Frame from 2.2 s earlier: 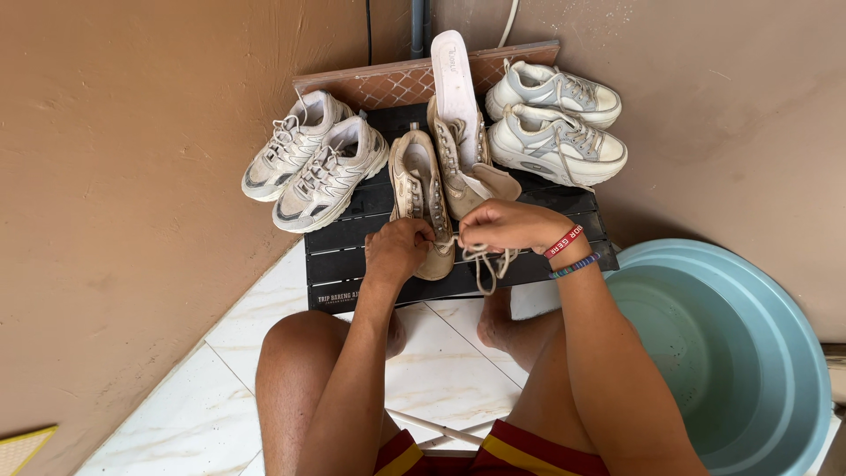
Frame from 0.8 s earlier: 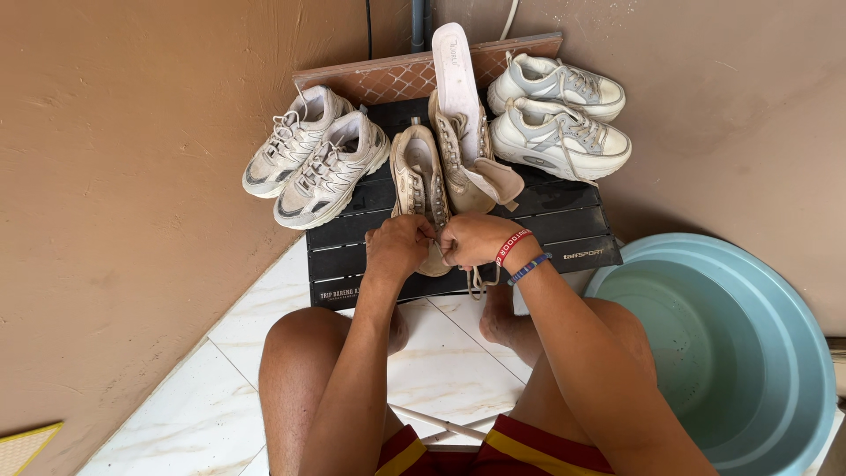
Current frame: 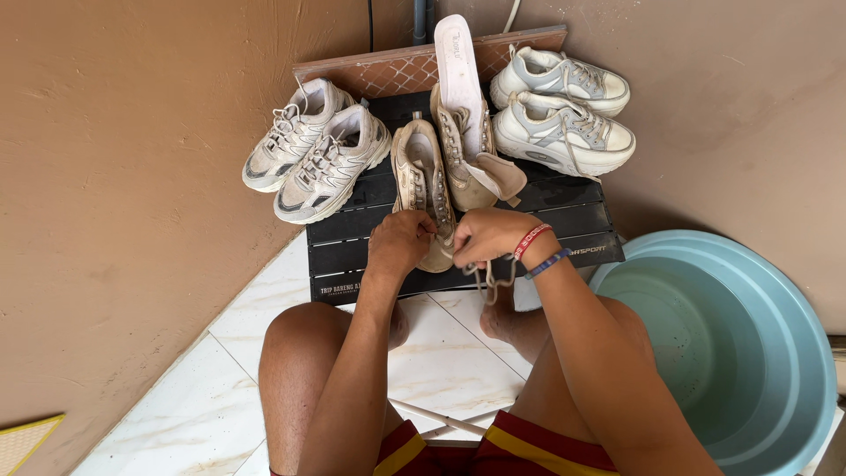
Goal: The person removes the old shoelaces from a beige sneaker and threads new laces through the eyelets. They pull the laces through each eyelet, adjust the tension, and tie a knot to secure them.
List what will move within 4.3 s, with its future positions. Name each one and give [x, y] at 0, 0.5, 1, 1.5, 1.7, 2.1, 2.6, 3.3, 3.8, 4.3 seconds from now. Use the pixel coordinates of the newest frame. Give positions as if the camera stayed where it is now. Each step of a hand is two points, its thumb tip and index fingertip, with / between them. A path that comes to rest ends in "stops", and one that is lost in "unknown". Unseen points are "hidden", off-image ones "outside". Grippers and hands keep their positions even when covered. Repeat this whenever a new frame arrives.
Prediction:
beige shoelace: [481, 270] [471, 259] [469, 261] [471, 263] [472, 255] [469, 252] [467, 252] [472, 259] [468, 252] [465, 252]
right hand: [453, 265]/[461, 266] [440, 241]/[444, 242] [434, 235]/[446, 247] [433, 238]/[446, 248] [446, 235]/[450, 238] [451, 241]/[450, 240] [451, 241]/[448, 235] [449, 240]/[446, 249] [449, 238]/[448, 236] [451, 234]/[450, 240]

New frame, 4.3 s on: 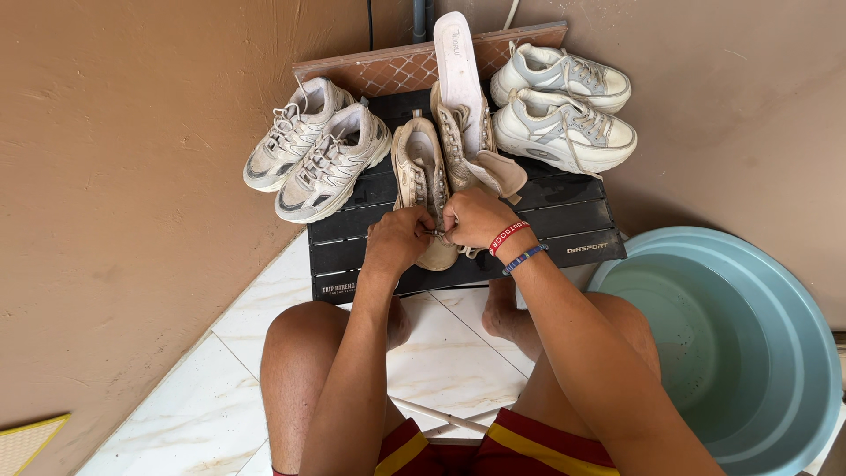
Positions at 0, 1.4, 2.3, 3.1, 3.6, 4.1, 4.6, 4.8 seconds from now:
beige shoelace: [465, 250] [473, 256] [453, 216] [475, 235] [469, 245] [471, 249] [473, 254] [469, 240]
left hand: [426, 239]/[434, 231] [429, 236]/[434, 232] [430, 205]/[438, 198] [415, 171]/[422, 169] [433, 184]/[430, 180] [427, 182]/[433, 175] [458, 200]/[463, 188] [464, 203]/[470, 193]
right hand: [451, 232]/[450, 237] [450, 243]/[450, 245] [451, 193]/[450, 196] [462, 164]/[462, 162] [443, 174]/[432, 173] [432, 199]/[434, 122] [449, 182]/[442, 119] [460, 135]/[449, 101]

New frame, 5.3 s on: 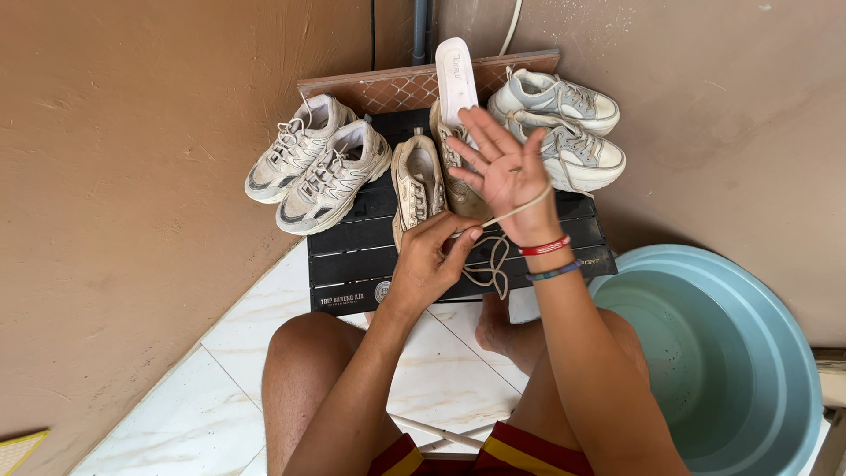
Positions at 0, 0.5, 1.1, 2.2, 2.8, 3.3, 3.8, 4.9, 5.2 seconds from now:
beige shoelace: [489, 245] [482, 211] [485, 173] [449, 245] [457, 244] [511, 198] [520, 203] [462, 254] [509, 194]
left hand: [475, 229]/[486, 227] [434, 201]/[435, 208] [403, 189]/[405, 190] [452, 225]/[455, 219] [453, 223]/[438, 233] [485, 224]/[486, 242] [432, 201]/[438, 215] [454, 232]/[449, 236] [480, 225]/[481, 238]
right hand: [547, 131]/[476, 108] [577, 127]/[531, 85] [580, 129]/[525, 87] [412, 218]/[415, 144] [452, 227]/[495, 128] [574, 152]/[539, 104] [579, 141]/[511, 108] [457, 231]/[452, 144] [575, 151]/[517, 109]

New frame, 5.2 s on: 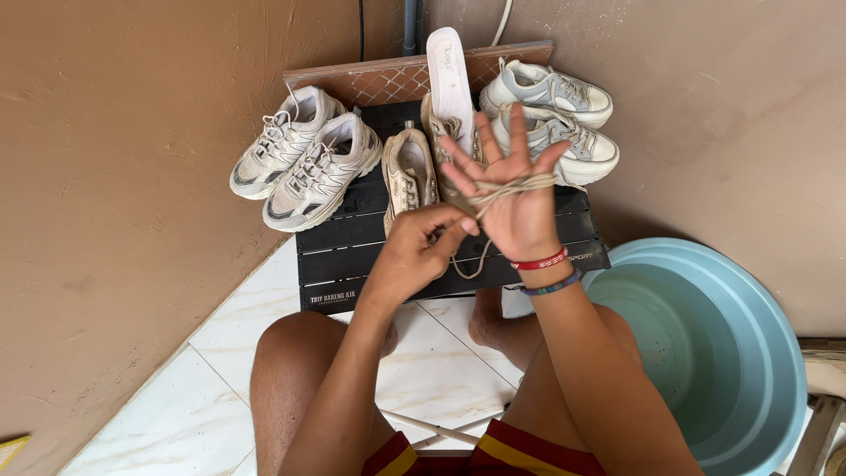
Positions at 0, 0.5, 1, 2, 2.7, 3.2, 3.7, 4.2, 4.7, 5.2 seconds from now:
beige shoelace: [505, 189] [523, 204] [518, 201] [510, 197] [513, 211] [490, 223] [480, 193] [447, 245] [489, 213] [479, 212]
left hand: [476, 221]/[477, 236] [424, 199]/[434, 221] [468, 261]/[480, 246] [470, 221]/[471, 224] [411, 192]/[419, 190] [404, 179]/[410, 176] [476, 224]/[486, 223] [436, 223]/[449, 217] [460, 213]/[472, 188] [459, 215]/[471, 199]
right hand: [574, 144]/[512, 100] [564, 138]/[482, 126] [431, 231]/[426, 247] [564, 159]/[512, 108] [564, 152]/[468, 132] [524, 171]/[464, 130] [484, 157]/[477, 136] [419, 272]/[437, 174] [518, 190]/[489, 117] [482, 185]/[474, 127]

